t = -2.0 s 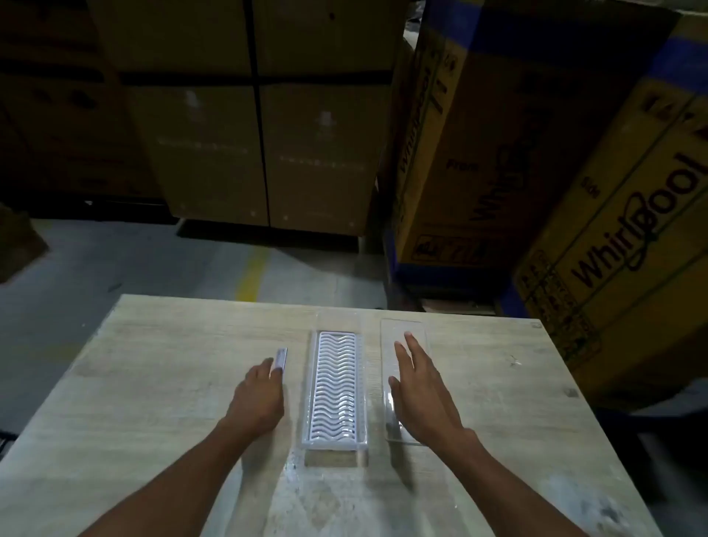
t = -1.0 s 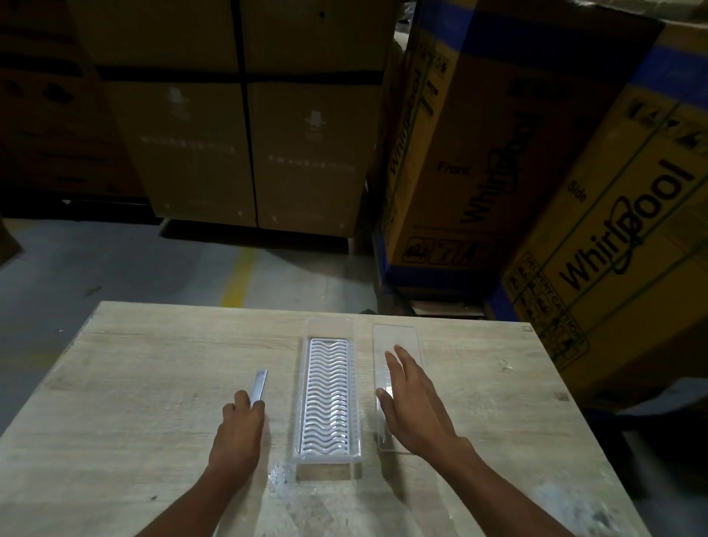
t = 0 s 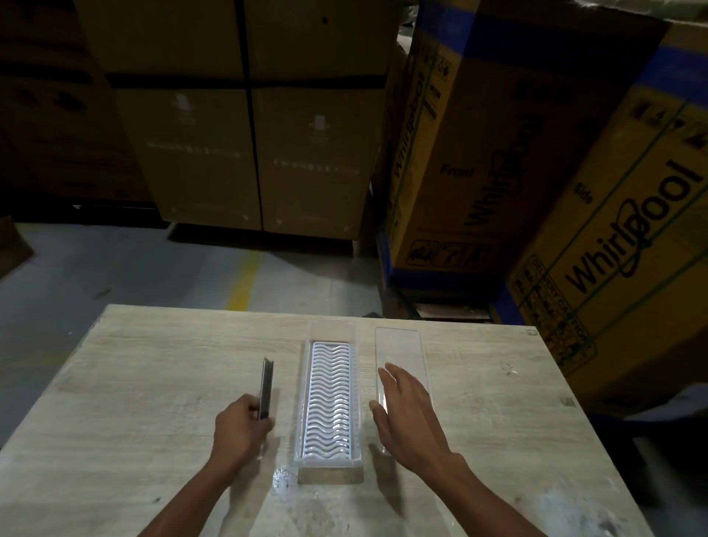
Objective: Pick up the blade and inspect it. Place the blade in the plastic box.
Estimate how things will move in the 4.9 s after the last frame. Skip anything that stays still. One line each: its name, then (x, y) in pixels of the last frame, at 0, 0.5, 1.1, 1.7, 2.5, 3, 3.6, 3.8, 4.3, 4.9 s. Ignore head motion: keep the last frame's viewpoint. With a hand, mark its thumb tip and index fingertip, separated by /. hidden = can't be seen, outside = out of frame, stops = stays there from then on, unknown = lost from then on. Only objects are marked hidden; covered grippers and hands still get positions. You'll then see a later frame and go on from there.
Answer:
metal utility knife: (264, 401) (332, 326) (354, 328) (365, 332) (381, 335) (381, 333) (378, 331) (377, 330) (374, 333) (363, 329)
left hand: (269, 426)/(267, 416) (343, 343)/(338, 331) (366, 355)/(356, 316) (370, 362)/(368, 317) (381, 379)/(382, 335) (381, 380)/(382, 334) (379, 375)/(380, 331) (379, 370)/(378, 328) (376, 364)/(375, 323) (352, 321)/(364, 307)
right hand: (371, 400)/(379, 367) (365, 330)/(359, 316) (359, 340)/(354, 300) (369, 329)/(370, 291) (392, 299)/(397, 249) (392, 294)/(401, 243) (386, 299)/(396, 248) (384, 302)/(392, 253) (377, 321)/(385, 269) (366, 343)/(375, 295)

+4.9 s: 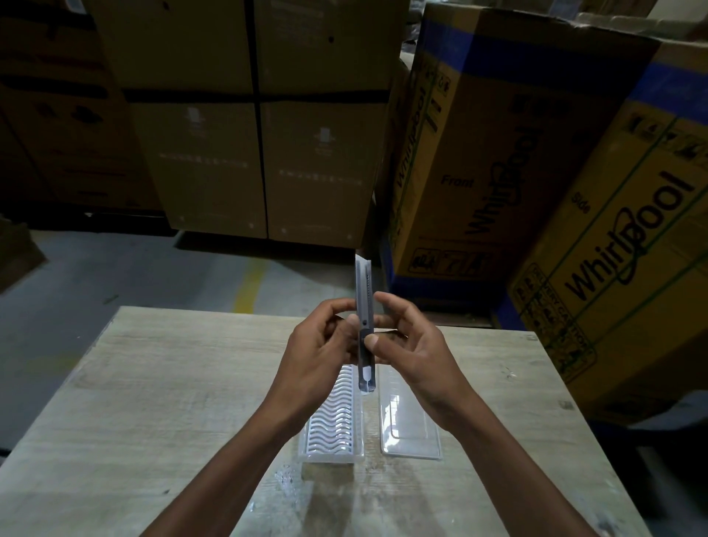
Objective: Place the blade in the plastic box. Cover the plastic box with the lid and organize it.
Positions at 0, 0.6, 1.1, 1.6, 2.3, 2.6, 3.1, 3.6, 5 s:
metal utility knife: (365, 324) (357, 329) (350, 357) (344, 374) (337, 388) (335, 389) (336, 383) (334, 400) (329, 402)
left hand: (355, 315)/(366, 303) (353, 330)/(354, 312) (361, 361)/(349, 346) (351, 381)/(343, 379) (340, 410)/(340, 407) (339, 414)/(336, 408) (336, 409)/(336, 396) (332, 382)/(329, 379) (317, 381)/(316, 376)
right hand: (368, 337)/(377, 293) (362, 357)/(364, 345) (357, 382)/(356, 378) (382, 389)/(379, 381) (401, 400)/(397, 392) (396, 398)/(393, 390) (393, 394)/(389, 386) (387, 443)/(382, 412) (382, 433)/(387, 421)

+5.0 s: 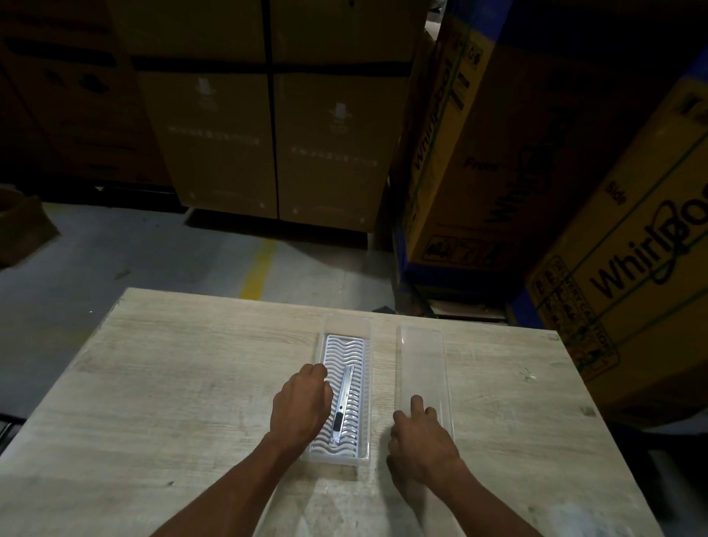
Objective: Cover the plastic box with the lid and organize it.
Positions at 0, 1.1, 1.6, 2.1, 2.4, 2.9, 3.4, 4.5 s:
clear plastic lid: (425, 386) (370, 363) (345, 372) (341, 385) stops
left hand: (327, 378)/(326, 372) (303, 387)/(305, 387) (314, 394)/(312, 391) (310, 393)/(310, 395) (296, 391)/(308, 394) (318, 400)/(310, 399) (313, 423)/(300, 427) (322, 420)/(316, 373)
right hand: (394, 434)/(399, 421) (390, 398)/(390, 372) (369, 414)/(370, 382) (367, 424)/(365, 397) (362, 423)/(368, 401) (366, 439)/(371, 440) (367, 446)/(374, 451) (357, 437)/(362, 397)

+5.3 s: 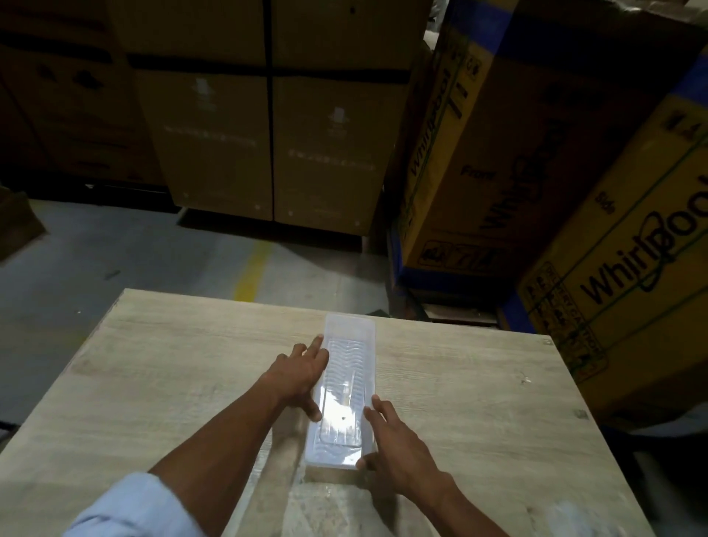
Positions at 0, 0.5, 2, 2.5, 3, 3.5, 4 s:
left hand: (318, 417)/(328, 353) (323, 415)/(332, 347) (317, 395)/(328, 341) (319, 398)/(330, 337) (317, 394)/(322, 355) (318, 420)/(323, 363) (322, 423)/(321, 379)
right hand: (360, 461)/(366, 400) (363, 459)/(365, 400) (365, 433)/(369, 394) (365, 431)/(366, 392) stops

